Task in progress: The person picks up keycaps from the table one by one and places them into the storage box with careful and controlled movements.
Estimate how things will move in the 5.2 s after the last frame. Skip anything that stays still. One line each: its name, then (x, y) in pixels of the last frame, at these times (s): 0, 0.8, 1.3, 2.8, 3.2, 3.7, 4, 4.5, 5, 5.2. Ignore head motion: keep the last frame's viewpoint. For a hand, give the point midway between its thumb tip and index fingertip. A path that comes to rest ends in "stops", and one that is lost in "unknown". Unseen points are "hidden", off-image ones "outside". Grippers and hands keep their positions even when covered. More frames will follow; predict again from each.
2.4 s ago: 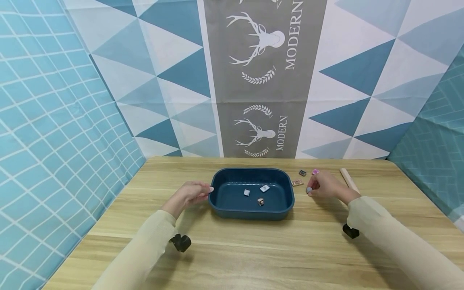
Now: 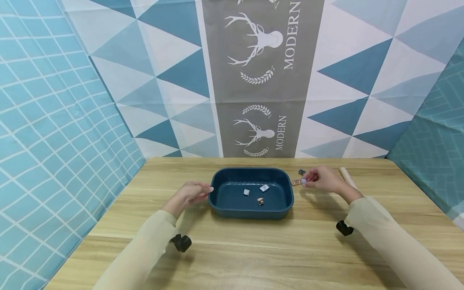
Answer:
small gray-blue keycap: (303, 182) (303, 182) (301, 180) (285, 175) (281, 174) (277, 175) (273, 175) (268, 176) (260, 173) (255, 170)
right hand: (301, 185) (301, 185) (299, 183) (283, 178) (278, 176) (274, 176) (271, 177) (265, 177) (256, 175) (252, 171)

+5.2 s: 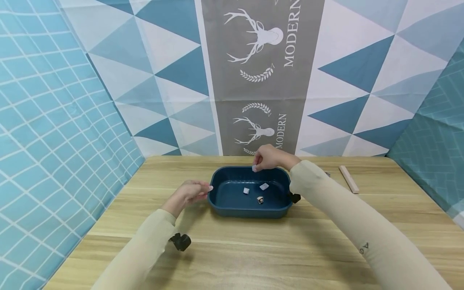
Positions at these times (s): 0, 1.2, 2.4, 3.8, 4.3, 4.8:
small gray-blue keycap: (254, 168) (252, 188) stops
right hand: (251, 170) (253, 171) (288, 167) (323, 175) (334, 177) (344, 178)

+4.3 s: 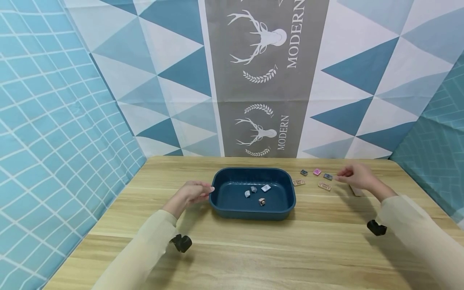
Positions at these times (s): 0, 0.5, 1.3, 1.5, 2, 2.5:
long pale pink spacebar keycap: (356, 190) (356, 190) (350, 182) (353, 183) (350, 181) (346, 182)
right hand: (336, 179) (347, 180) (356, 189) (356, 190) (355, 193) (357, 195)

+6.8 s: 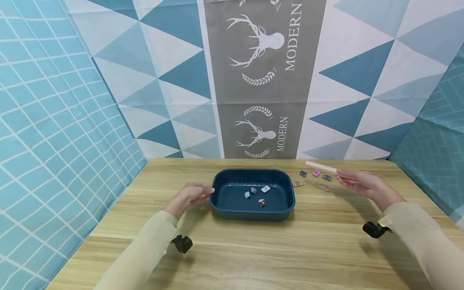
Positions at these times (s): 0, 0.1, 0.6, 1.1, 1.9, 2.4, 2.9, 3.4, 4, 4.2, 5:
long pale pink spacebar keycap: (321, 167) (321, 167) (315, 164) (311, 164) (299, 166) (290, 167) (281, 168) (276, 167) (270, 164) (267, 165) (255, 167)
right hand: (335, 172) (334, 171) (329, 169) (325, 168) (312, 168) (303, 168) (294, 168) (287, 167) (281, 164) (278, 165) (266, 164)

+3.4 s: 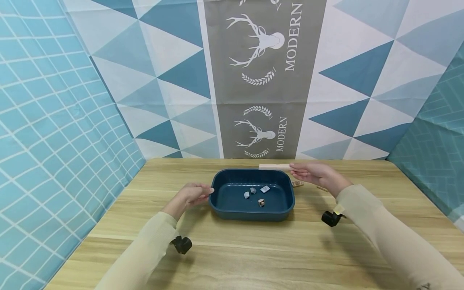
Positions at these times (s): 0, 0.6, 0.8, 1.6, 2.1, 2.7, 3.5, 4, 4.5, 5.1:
long pale pink spacebar keycap: (276, 167) (270, 164) (267, 165) (255, 167) (249, 171) (247, 182) (240, 191) (239, 193) (237, 192) (236, 195)
right hand: (287, 167) (281, 164) (278, 165) (266, 164) (260, 167) (253, 172) (241, 177) (237, 179) (241, 172) (263, 167)

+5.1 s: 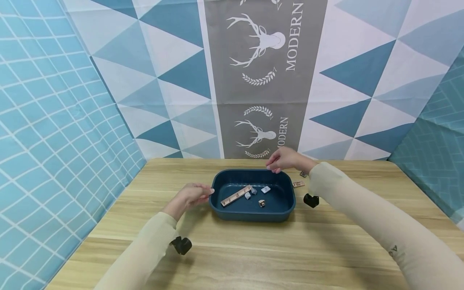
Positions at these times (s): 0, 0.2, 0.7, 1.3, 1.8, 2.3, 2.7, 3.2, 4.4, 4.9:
right hand: (264, 167) (272, 166) (286, 167) (306, 177) (321, 180) (324, 186) stops

